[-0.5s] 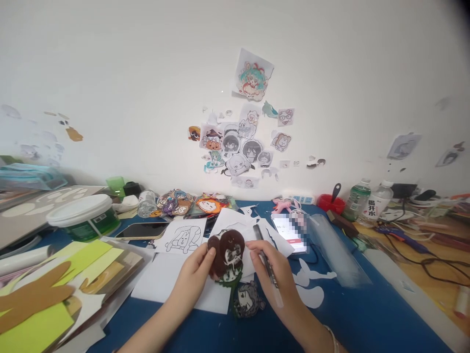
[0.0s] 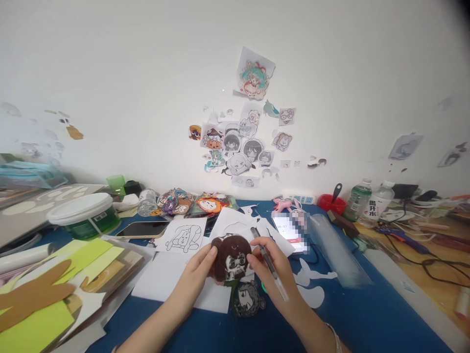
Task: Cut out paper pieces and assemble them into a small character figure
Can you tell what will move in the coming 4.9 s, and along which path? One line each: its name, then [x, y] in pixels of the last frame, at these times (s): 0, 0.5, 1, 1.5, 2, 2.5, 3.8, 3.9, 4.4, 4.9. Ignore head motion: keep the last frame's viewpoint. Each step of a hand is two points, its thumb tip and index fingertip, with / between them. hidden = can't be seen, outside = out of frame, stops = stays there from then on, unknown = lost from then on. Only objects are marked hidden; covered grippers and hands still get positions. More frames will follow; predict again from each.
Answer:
black and clear pen: [270, 265] [263, 264] [253, 270] [264, 268] [289, 251] [287, 248] [257, 274] [256, 274] [258, 270] [261, 270]
white character face cutout: [236, 264] [240, 263] [242, 261] [233, 249] [226, 246] [230, 250] [234, 249] stops
brown front hair cutout: [236, 248] [238, 248] [240, 252] [248, 242] [262, 228] [257, 231] [245, 293] stops
brown ponytail cutout: [218, 259] [221, 261] [228, 265] [223, 260] [211, 251] [215, 254] [222, 259] [223, 260] [223, 261] [229, 265]
left hand: [221, 245]/[228, 250] [225, 250]/[228, 259] [228, 259]/[227, 275] [224, 251]/[223, 264] [214, 241]/[213, 254] [215, 243]/[215, 258] [222, 252]/[221, 269] [223, 254]/[222, 270] [225, 254]/[223, 269] [228, 262]/[227, 278]
right hand: [250, 254]/[250, 247] [251, 251]/[249, 244] [241, 265]/[243, 245] [254, 252]/[251, 244] [272, 233]/[269, 238] [267, 235]/[265, 234] [243, 261]/[241, 259] [245, 261]/[242, 259] [242, 258]/[243, 258] [249, 256]/[246, 260]

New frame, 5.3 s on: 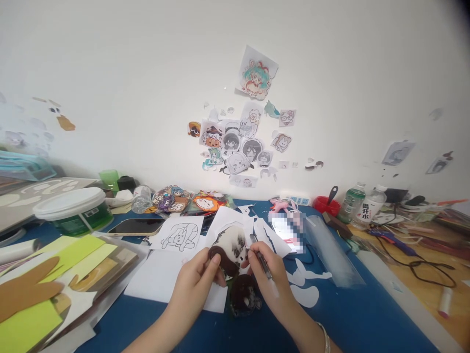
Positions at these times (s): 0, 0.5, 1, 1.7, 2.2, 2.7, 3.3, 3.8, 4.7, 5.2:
black and clear pen: [264, 265] [268, 266] [253, 271] [258, 264] [255, 274] [260, 272] [264, 277] [266, 257] [248, 280] [269, 264]
white character face cutout: [233, 246] [232, 246] [234, 251] [232, 250] [232, 246] [232, 245] [225, 239] [248, 278] [232, 287] [232, 267]
brown ponytail cutout: [222, 261] [221, 261] [228, 269] [223, 264] [219, 262] [219, 263] [211, 250] [232, 278] [215, 258] [207, 248]
left hand: [220, 255]/[222, 272] [220, 255]/[222, 270] [225, 263]/[223, 282] [222, 260]/[224, 278] [219, 255]/[221, 270] [218, 256]/[222, 274] [211, 242]/[212, 259] [235, 268]/[233, 281] [223, 268]/[221, 283] [200, 242]/[202, 263]
right hand: [248, 250]/[246, 260] [250, 251]/[246, 261] [247, 257]/[241, 255] [250, 258]/[244, 257] [252, 258]/[245, 258] [252, 257]/[243, 259] [254, 268]/[255, 274] [253, 252]/[244, 253] [235, 271]/[231, 270] [247, 254]/[246, 261]

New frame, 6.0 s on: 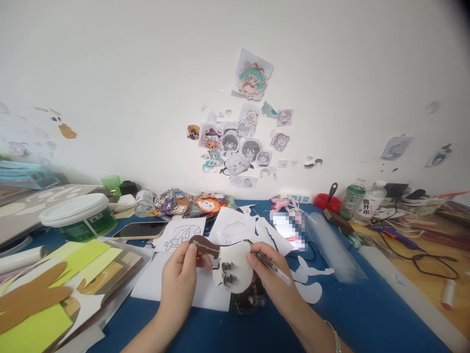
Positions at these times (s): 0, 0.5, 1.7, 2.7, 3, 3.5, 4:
black and clear pen: [271, 266] [286, 242] [268, 266] [272, 261] [265, 262] [249, 279] [249, 287]
white character face cutout: [236, 267] [255, 241] hidden [239, 252] [229, 253] [233, 253] [226, 262]
brown ponytail cutout: [205, 246] [186, 241] [200, 292] stops
black back hair cutout: hidden hidden [238, 254] [221, 252] [212, 255] [223, 254] [217, 269]
left hand: [196, 244]/[204, 256] [180, 239]/[185, 251] [234, 263]/[243, 251] [219, 253]/[215, 268] [219, 254]/[215, 268] [227, 262]/[223, 274] [236, 271]/[235, 282]
right hand: [248, 253]/[249, 261] [266, 233]/[265, 238] [246, 259]/[253, 256] [251, 254]/[256, 252] [242, 262]/[251, 258] [243, 267]/[242, 267] [245, 269]/[243, 279]

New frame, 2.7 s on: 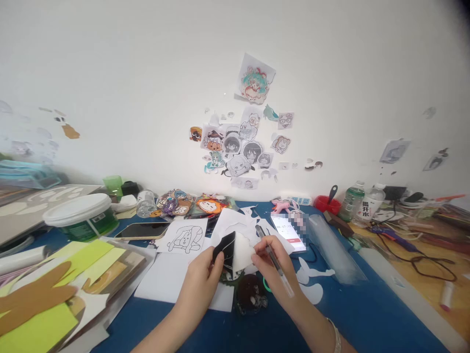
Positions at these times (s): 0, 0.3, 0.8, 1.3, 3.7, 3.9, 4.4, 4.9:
black and clear pen: [275, 261] [268, 262] [252, 279] [251, 287] [281, 248] [266, 267] [277, 251] [300, 241]
white character face cutout: [242, 252] [232, 253] [236, 254] [228, 263] [228, 263] [239, 277] [248, 267] [265, 245]
black back hair cutout: [224, 252] [215, 255] [226, 255] [220, 270] [220, 252] [233, 264] [221, 257] [187, 230]
left hand: [223, 253]/[218, 269] [223, 255]/[218, 268] [231, 263]/[226, 275] [239, 271]/[237, 282] [221, 260]/[213, 283] [230, 270]/[220, 290] [217, 251]/[207, 277] [179, 231]/[170, 252]
right hand: [254, 255]/[259, 252] [245, 262]/[254, 258] [246, 267]/[244, 268] [248, 270]/[245, 279] [264, 242]/[263, 251] [247, 262]/[252, 261] [260, 249]/[262, 257] [276, 234]/[279, 242]

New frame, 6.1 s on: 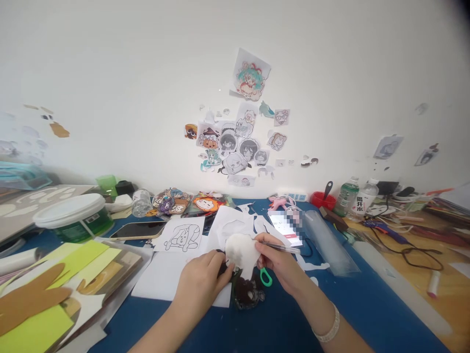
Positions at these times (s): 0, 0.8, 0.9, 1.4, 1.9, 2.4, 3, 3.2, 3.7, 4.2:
black and clear pen: [278, 246] [286, 238] [286, 238] [261, 259] [268, 250] [263, 254] [265, 250] [263, 251] [303, 230] [284, 237]
white character face cutout: [242, 253] [255, 240] [255, 239] [235, 252] [232, 267] [232, 272] [232, 266] [231, 267] [271, 225] [254, 242]
left hand: [231, 264]/[223, 268] [209, 264]/[211, 260] [210, 262]/[211, 259] [237, 263]/[228, 236] [218, 242]/[236, 244] [218, 243]/[231, 248] [235, 256]/[243, 255] [233, 259]/[240, 257] [223, 270]/[222, 248] [216, 258]/[215, 238]
right hand: [254, 241]/[256, 251] [268, 230]/[269, 238] [268, 230]/[269, 238] [246, 256]/[243, 252] [253, 246]/[251, 243] [250, 253]/[248, 249] [250, 252]/[249, 250] [250, 253]/[249, 249] [287, 222]/[290, 219] [269, 232]/[269, 229]

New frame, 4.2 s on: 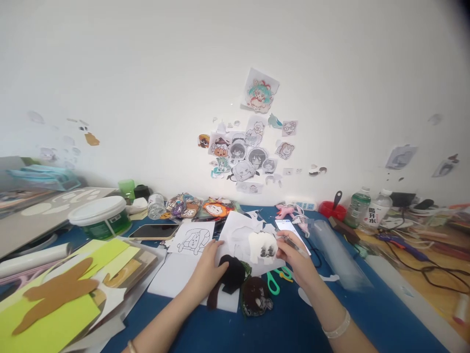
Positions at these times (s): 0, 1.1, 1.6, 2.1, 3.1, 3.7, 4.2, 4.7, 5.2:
black and clear pen: [292, 245] [277, 254] [274, 253] [274, 254] [189, 286] [153, 288] [162, 265] [201, 212] [243, 211]
white character face cutout: [263, 248] [255, 255] [254, 255] [254, 255] [253, 263] stops
cream sheet with holes: hidden hidden hidden hidden hidden [43, 332] [39, 338] [97, 306] [194, 228]
bunch of lime green and brown sheets: [60, 292] [60, 292] [18, 315] hidden hidden outside outside [31, 339] [46, 324]
left hand: [226, 262]/[225, 243] [203, 248]/[204, 236] [64, 349]/[95, 284] unknown
right hand: [278, 239]/[278, 236] [266, 253]/[267, 248] [266, 255]/[264, 249] [267, 255]/[265, 249] [167, 304]/[174, 279] [123, 308]/[140, 278] [134, 271]/[150, 254] [179, 215]/[191, 205] [229, 215]/[227, 206]

